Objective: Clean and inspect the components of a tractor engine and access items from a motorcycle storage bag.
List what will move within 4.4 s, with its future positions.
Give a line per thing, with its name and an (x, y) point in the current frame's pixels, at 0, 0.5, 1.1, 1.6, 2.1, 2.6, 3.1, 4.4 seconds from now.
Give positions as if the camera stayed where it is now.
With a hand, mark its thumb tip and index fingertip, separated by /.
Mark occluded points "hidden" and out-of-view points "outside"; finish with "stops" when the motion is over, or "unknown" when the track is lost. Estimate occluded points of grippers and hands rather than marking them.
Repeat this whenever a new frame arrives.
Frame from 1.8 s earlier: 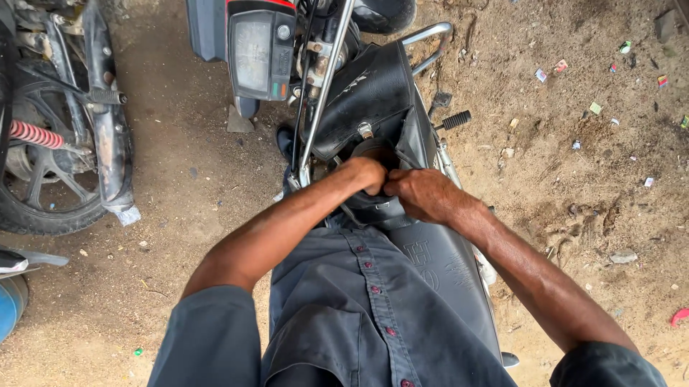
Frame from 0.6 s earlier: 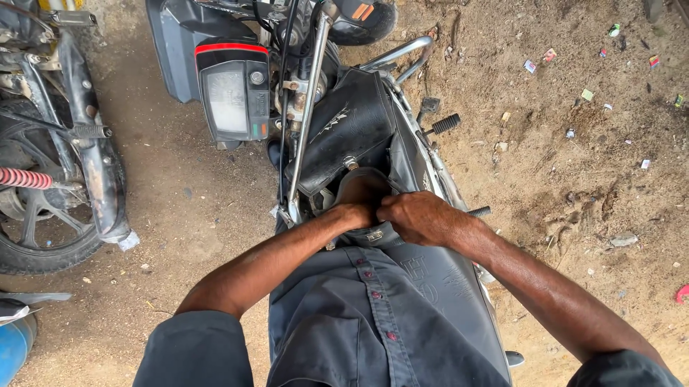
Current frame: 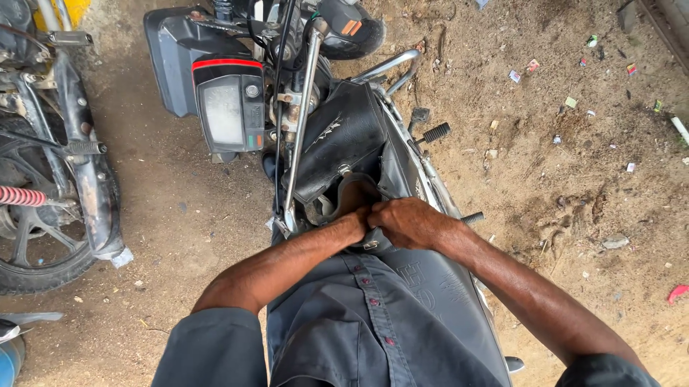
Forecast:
black leather tank bag: (364, 193) (367, 199) (361, 199) (361, 194) (349, 210) (363, 199) (367, 209) (366, 210)
left hand: (382, 215)/(384, 217) (362, 246)/(359, 245) (343, 266)/(361, 248) (340, 244)/(365, 224) (303, 256)/(328, 247) (352, 233)/(355, 236) (381, 244)/(385, 242) (353, 219)/(355, 218)
right hand: (388, 232)/(379, 228) (411, 226)/(384, 225) (373, 230)/(373, 229) (413, 234)/(391, 229) (369, 261)/(359, 252) (368, 256)/(371, 256) (378, 255)/(365, 239) (372, 247)/(354, 220)

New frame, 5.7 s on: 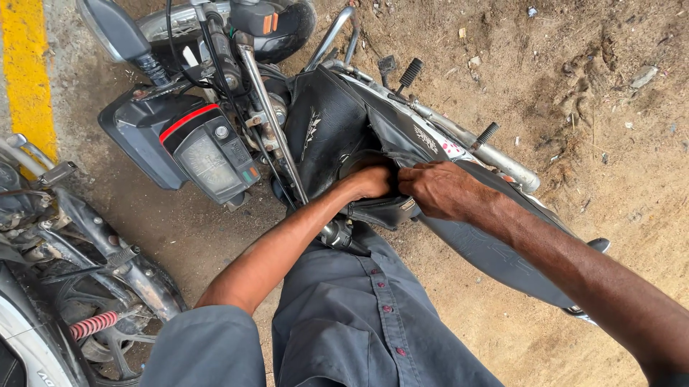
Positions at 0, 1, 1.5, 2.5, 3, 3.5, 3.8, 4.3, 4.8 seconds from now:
left hand: (384, 188)/(390, 183) (383, 187)/(390, 182) (395, 200)/(400, 197) (398, 193)/(397, 196) (389, 176)/(396, 177) (377, 184)/(394, 173) (352, 172)/(350, 159) (375, 222)/(386, 212) (394, 173)/(401, 170)
right hand: (416, 194)/(408, 190) (416, 192)/(406, 189) (400, 198)/(395, 197) (399, 198)/(394, 197) (423, 196)/(410, 193) (418, 193)/(411, 190) (411, 191)/(411, 189) (405, 197)/(385, 195) (396, 185)/(400, 188)

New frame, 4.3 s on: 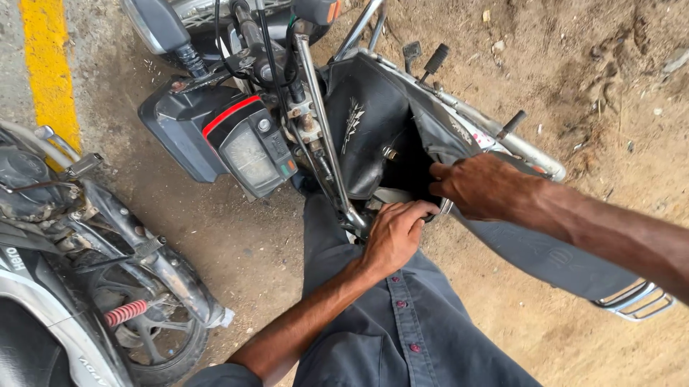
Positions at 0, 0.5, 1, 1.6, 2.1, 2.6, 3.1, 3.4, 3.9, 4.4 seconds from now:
black leather tank bag: (411, 172) (415, 148) (431, 146) (433, 146) (442, 172) (443, 196) (451, 215) (448, 209) (441, 204) (429, 189)
left hand: (423, 219)/(434, 209) (426, 165)/(433, 163) (451, 163)/(456, 159) (441, 165)/(445, 158) (415, 172)/(418, 164) (389, 191)/(376, 180) (381, 203)/(375, 197) (378, 210)/(376, 194) (381, 211)/(377, 199) (421, 219)/(414, 190)
right hand: (454, 194)/(431, 191) (447, 183)/(449, 185) (438, 187)/(437, 183) (438, 187)/(432, 185) (463, 181)/(452, 167) (435, 168)/(444, 153) (387, 231)/(395, 223) (391, 208)/(389, 209) (445, 97)/(444, 94) (376, 97)/(393, 93)

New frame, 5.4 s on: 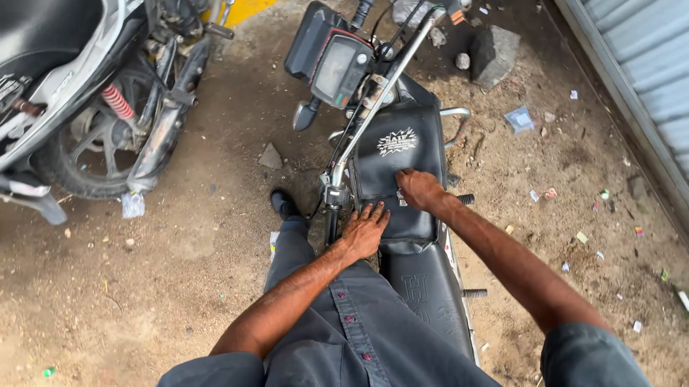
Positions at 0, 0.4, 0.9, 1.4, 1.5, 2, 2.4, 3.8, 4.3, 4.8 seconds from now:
black leather tank bag: (401, 191) (397, 183) (390, 182) (341, 202) (341, 202) hidden hidden hidden hidden hidden
left hand: (374, 236)/(386, 211) (375, 237)/(386, 211) (381, 237)/(387, 210) (350, 218)/(352, 208) (293, 232)/(301, 232) outside outside outside outside outside
right hand: (405, 187)/(406, 178) (396, 158)/(397, 158) (394, 164)/(398, 161) (331, 188)/(328, 181) (259, 210)/(259, 214) outside outside outside outside outside

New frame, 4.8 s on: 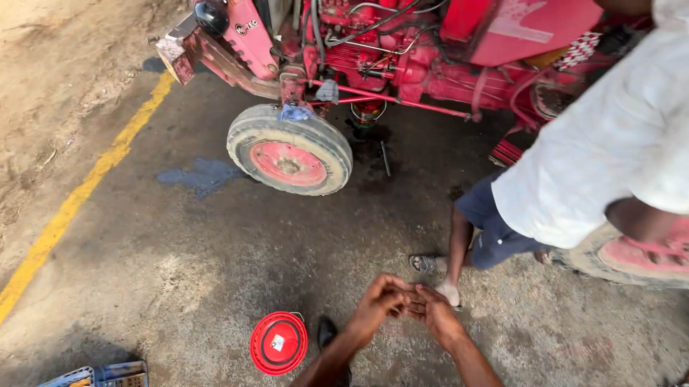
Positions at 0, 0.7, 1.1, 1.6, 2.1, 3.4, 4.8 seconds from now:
teal cleaning cloth: hidden hidden outside outside outside (294, 23) outside
clear plastic bag: hidden hidden hidden outside outside (337, 22) hidden
left hand: (399, 288)/(401, 293) (452, 81)/(458, 86) outside outside outside (302, 47)/(303, 51) outside
right hand: (422, 286)/(407, 286) (483, 101)/(476, 100) outside outside outside (337, 15)/(332, 18) outside

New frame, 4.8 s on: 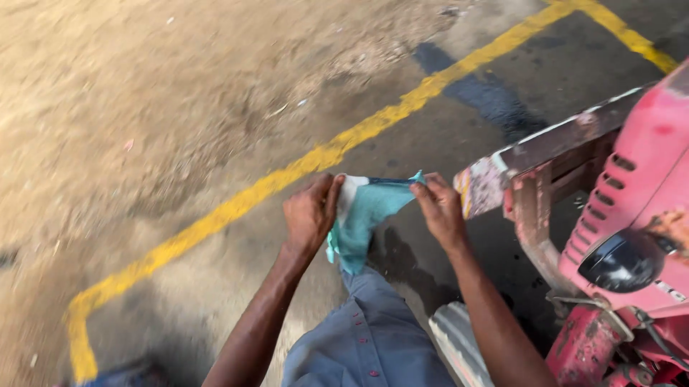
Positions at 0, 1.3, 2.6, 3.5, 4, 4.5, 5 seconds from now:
teal cleaning cloth: (364, 213) outside outside outside outside outside outside
left hand: (341, 181)/(336, 185) outside outside outside outside outside outside
right hand: (414, 184)/(409, 188) outside outside outside outside outside outside

